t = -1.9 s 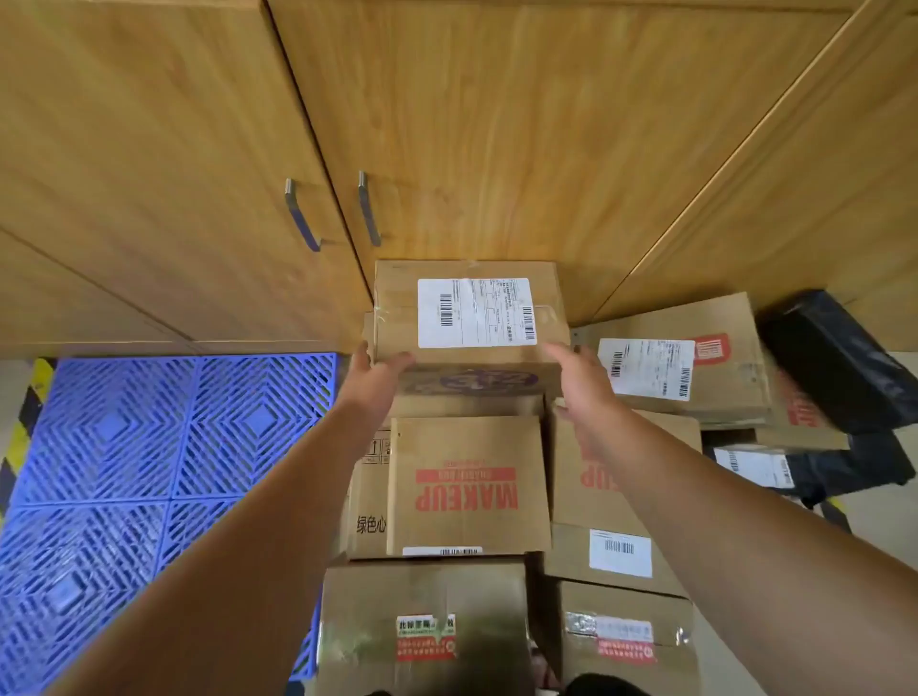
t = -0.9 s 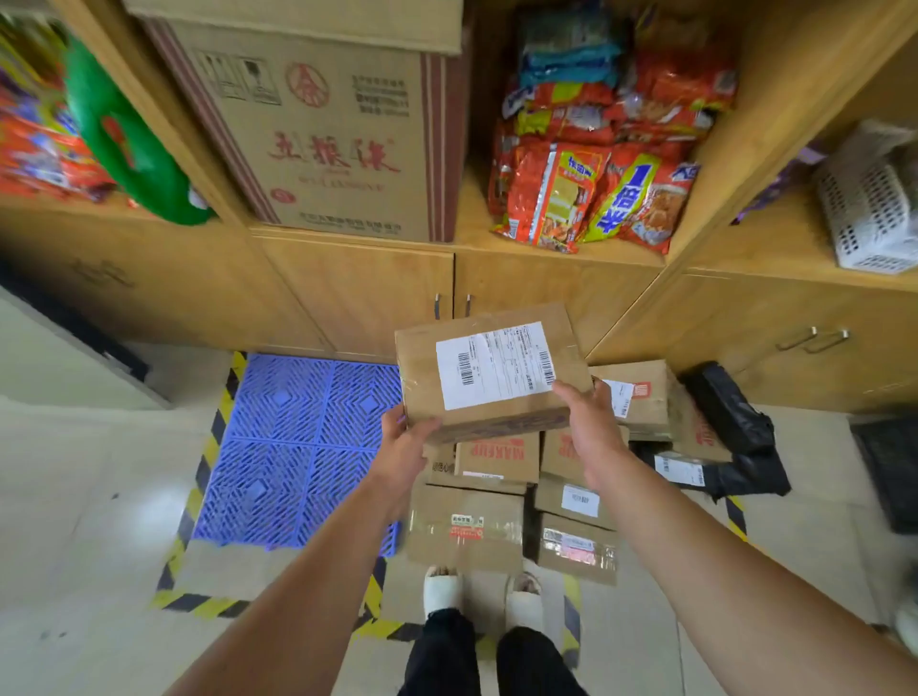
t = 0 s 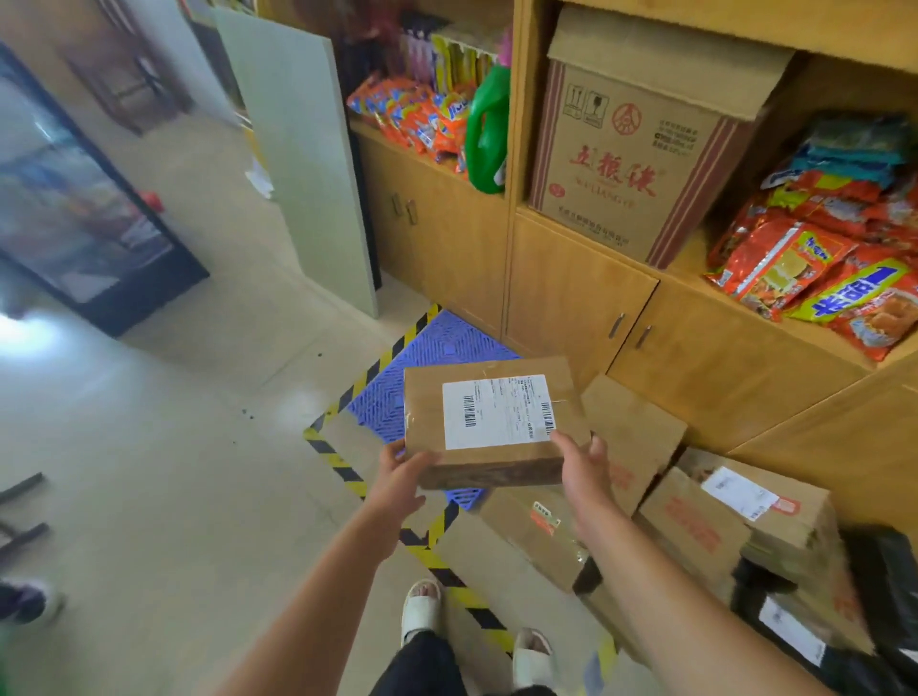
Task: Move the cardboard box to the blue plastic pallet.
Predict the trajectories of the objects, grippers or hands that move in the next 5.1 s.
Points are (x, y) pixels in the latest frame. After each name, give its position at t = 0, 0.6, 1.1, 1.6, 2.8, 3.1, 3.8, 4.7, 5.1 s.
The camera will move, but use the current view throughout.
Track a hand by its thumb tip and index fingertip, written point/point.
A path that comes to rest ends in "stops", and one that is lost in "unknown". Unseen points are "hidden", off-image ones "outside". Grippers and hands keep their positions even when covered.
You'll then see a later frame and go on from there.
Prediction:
small cardboard box with white shipping label: (495, 420) (363, 380) (363, 321) (366, 283) (414, 350) (422, 343) (433, 332) (437, 321) (436, 321)
left hand: (436, 453)/(420, 443) (268, 401)/(268, 394) (292, 310)/(289, 312) (309, 249)/(313, 245) (384, 340)/(379, 331) (389, 342)/(394, 340) (394, 332)/(395, 331) (402, 313)/(407, 319) (400, 310)/(404, 318)
right hand: (554, 430)/(584, 426) (377, 379)/(417, 380) (376, 300)/(396, 320) (383, 264)/(412, 285) (422, 336)/(441, 337) (417, 337)/(443, 328) (424, 353)/(433, 339) (427, 340)/(438, 330) (422, 339)/(432, 328)

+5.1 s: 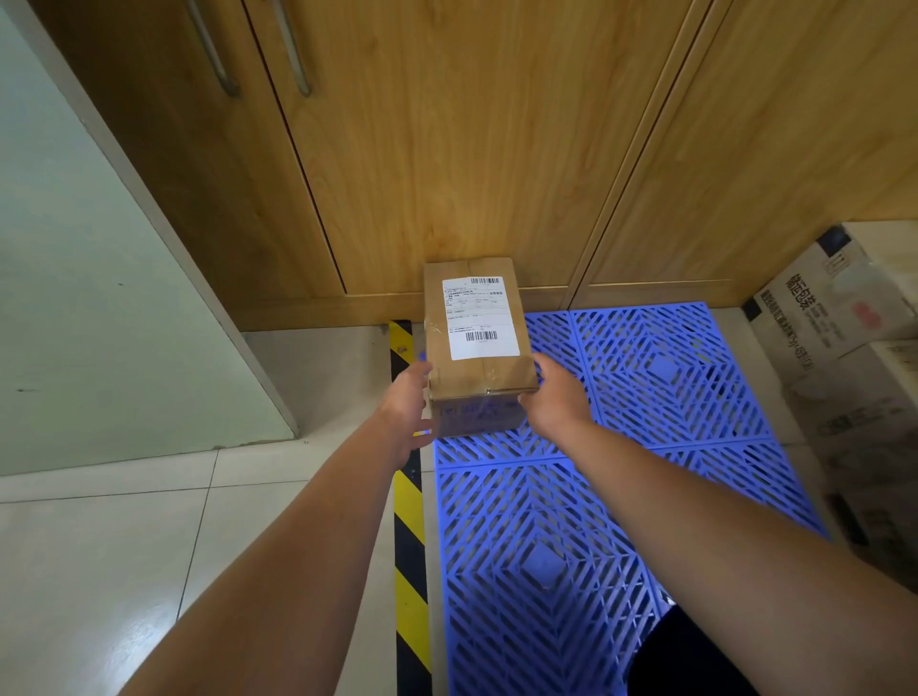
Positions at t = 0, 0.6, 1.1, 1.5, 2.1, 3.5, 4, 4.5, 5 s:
left hand: (432, 364)/(437, 379) (485, 249)/(458, 312) unknown
right hand: (525, 394)/(519, 354) (786, 335)/(790, 351) unknown

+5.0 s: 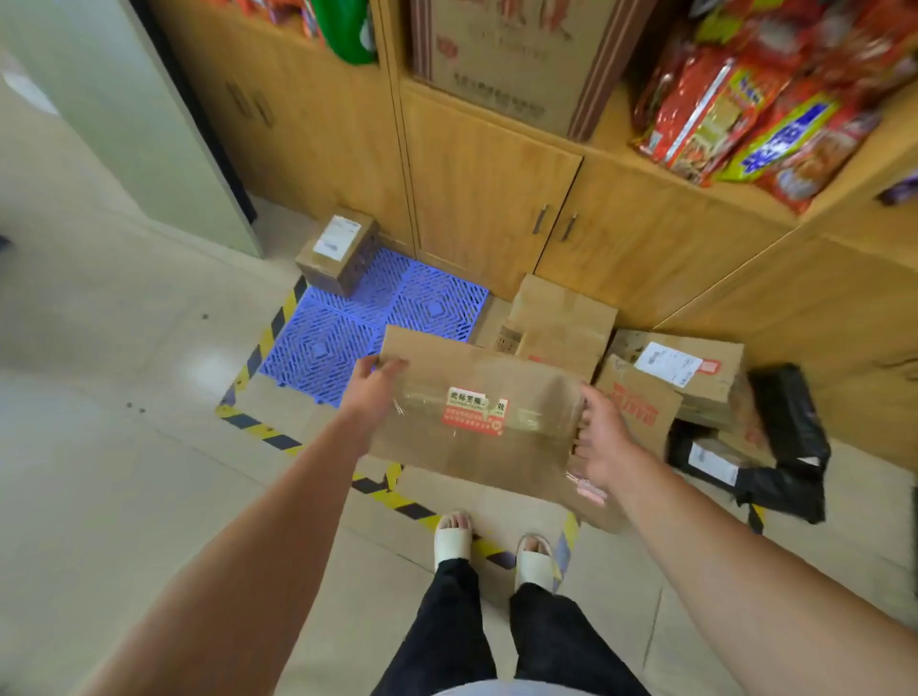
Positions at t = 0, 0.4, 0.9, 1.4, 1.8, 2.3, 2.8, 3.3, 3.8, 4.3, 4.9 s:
large cardboard box with black stripe and Chinese print: (478, 416) (461, 346) (390, 315) (273, 309) (250, 296) (250, 278) (263, 316) (342, 327) (377, 310) (388, 302) (398, 284)
left hand: (403, 360)/(392, 363) (352, 339)/(339, 366) (276, 367)/(273, 343) (131, 356)/(131, 320) (94, 331)/(107, 303) (110, 288)/(132, 265) (210, 267)/(232, 253) (296, 299)/(307, 299) (331, 279)/(338, 261) (338, 282)/(339, 287) (344, 289)/(348, 271)
right hand: (573, 383)/(556, 405) (567, 336)/(568, 365) (510, 310)/(511, 341) (374, 356)/(376, 337) (340, 363)/(344, 325) (315, 344)/(318, 315) (318, 309)/(315, 303) (372, 322)/(382, 326) (403, 299)/(419, 293) (399, 324)/(419, 325) (408, 309)/(437, 310)

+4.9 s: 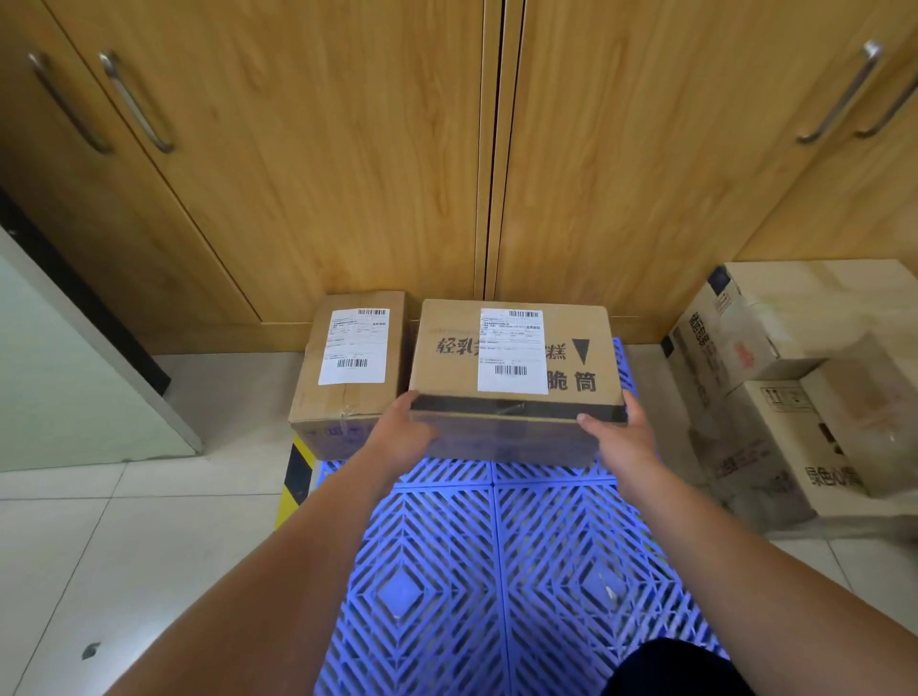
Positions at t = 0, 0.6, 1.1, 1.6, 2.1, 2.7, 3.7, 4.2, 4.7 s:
large cardboard box with black stripe and Chinese print: (516, 376) (513, 362) (506, 350) (506, 350) (503, 349) (472, 363) stops
left hand: (432, 429)/(414, 391) (314, 404)/(306, 404) (313, 401)/(314, 405) (309, 398)/(312, 401) (310, 406)/(307, 424) (327, 405)/(338, 410) unknown
right hand: (580, 411)/(624, 389) (504, 409)/(529, 365) (486, 409)/(499, 355) (493, 420)/(497, 355) (490, 424)/(491, 358) (536, 425)/(536, 414) unknown

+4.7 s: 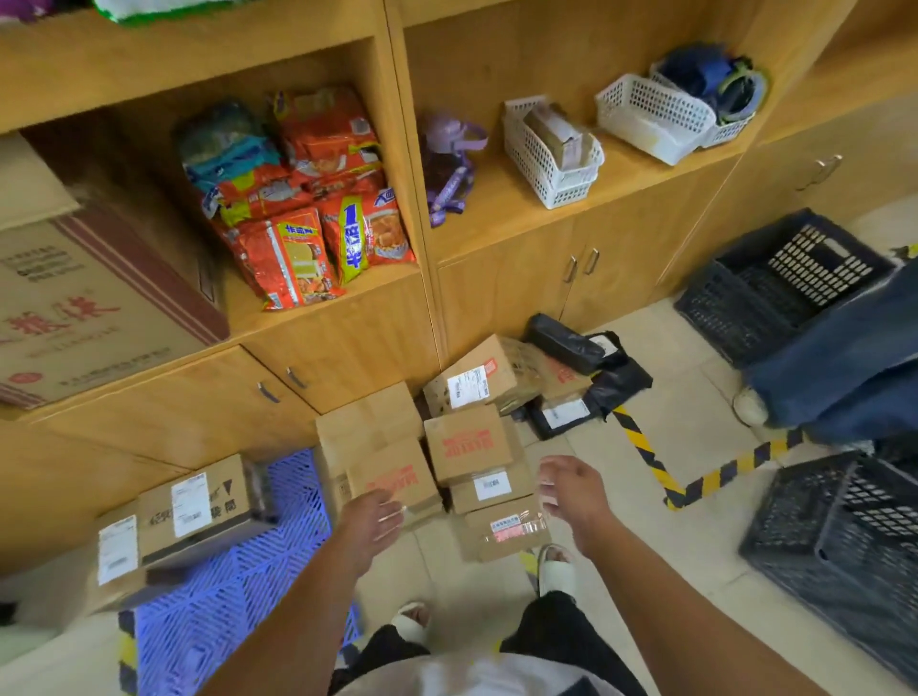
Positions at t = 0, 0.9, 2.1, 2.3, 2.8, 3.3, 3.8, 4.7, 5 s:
long cardboard box with white label and red square logo: (483, 379) (483, 379) (478, 386) (478, 383) (496, 382) (535, 358) (529, 380) (498, 619) outside
left hand: (393, 494)/(397, 497) (508, 426)/(513, 429) (514, 372)/(518, 385) (505, 377)/(510, 388) (509, 383)/(519, 382) (537, 365)/(548, 364) (553, 383)/(557, 389) outside outside
right hand: (547, 470)/(539, 465) (648, 392)/(641, 391) (505, 345)/(510, 340) (491, 343)/(499, 332) (502, 343)/(505, 337) (547, 304)/(547, 300) (580, 311)/(563, 306) (551, 619)/(532, 589) outside

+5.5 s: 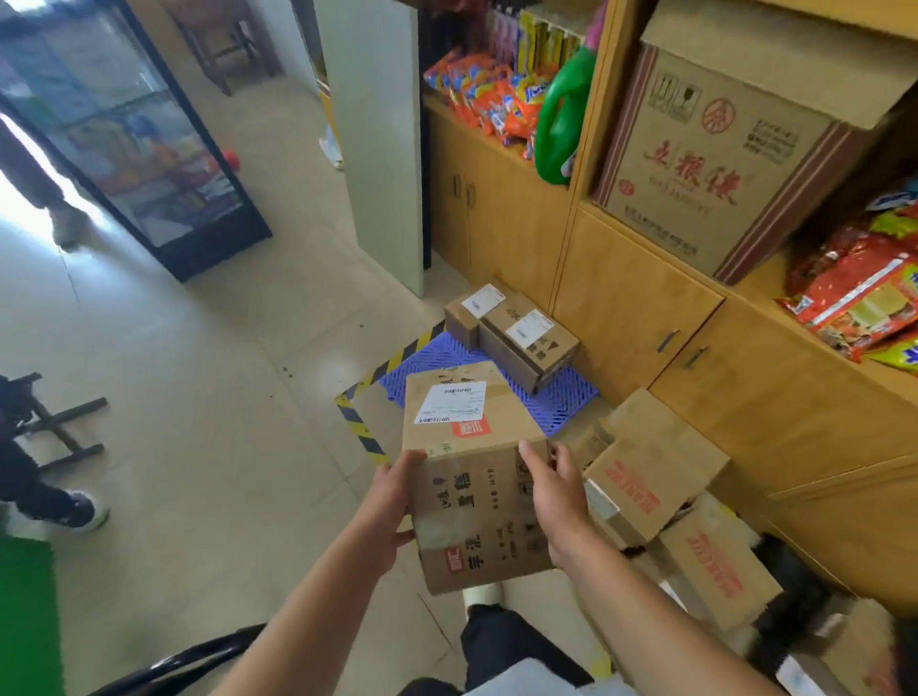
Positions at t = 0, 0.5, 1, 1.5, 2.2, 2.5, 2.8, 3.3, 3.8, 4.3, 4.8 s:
long cardboard box with white label and red square logo: (476, 471) (458, 386) (415, 367) (446, 372) (436, 391) (413, 371) (414, 357) (414, 349) stops
left hand: (422, 455)/(424, 463) (424, 355)/(424, 371) (395, 342)/(390, 354) (430, 380)/(426, 383) (422, 382)/(412, 380) (399, 375)/(397, 363) (381, 367)/(374, 361) (381, 358)/(382, 358) (382, 359)/(383, 358) (377, 361)/(378, 359) (381, 363)/(379, 351)
right hand: (525, 441)/(525, 445) (507, 370)/(507, 389) (448, 381)/(447, 387) (478, 387)/(474, 384) (458, 404)/(460, 409) (421, 390)/(429, 393) (408, 372)/(415, 378) (411, 364)/(421, 368) stops

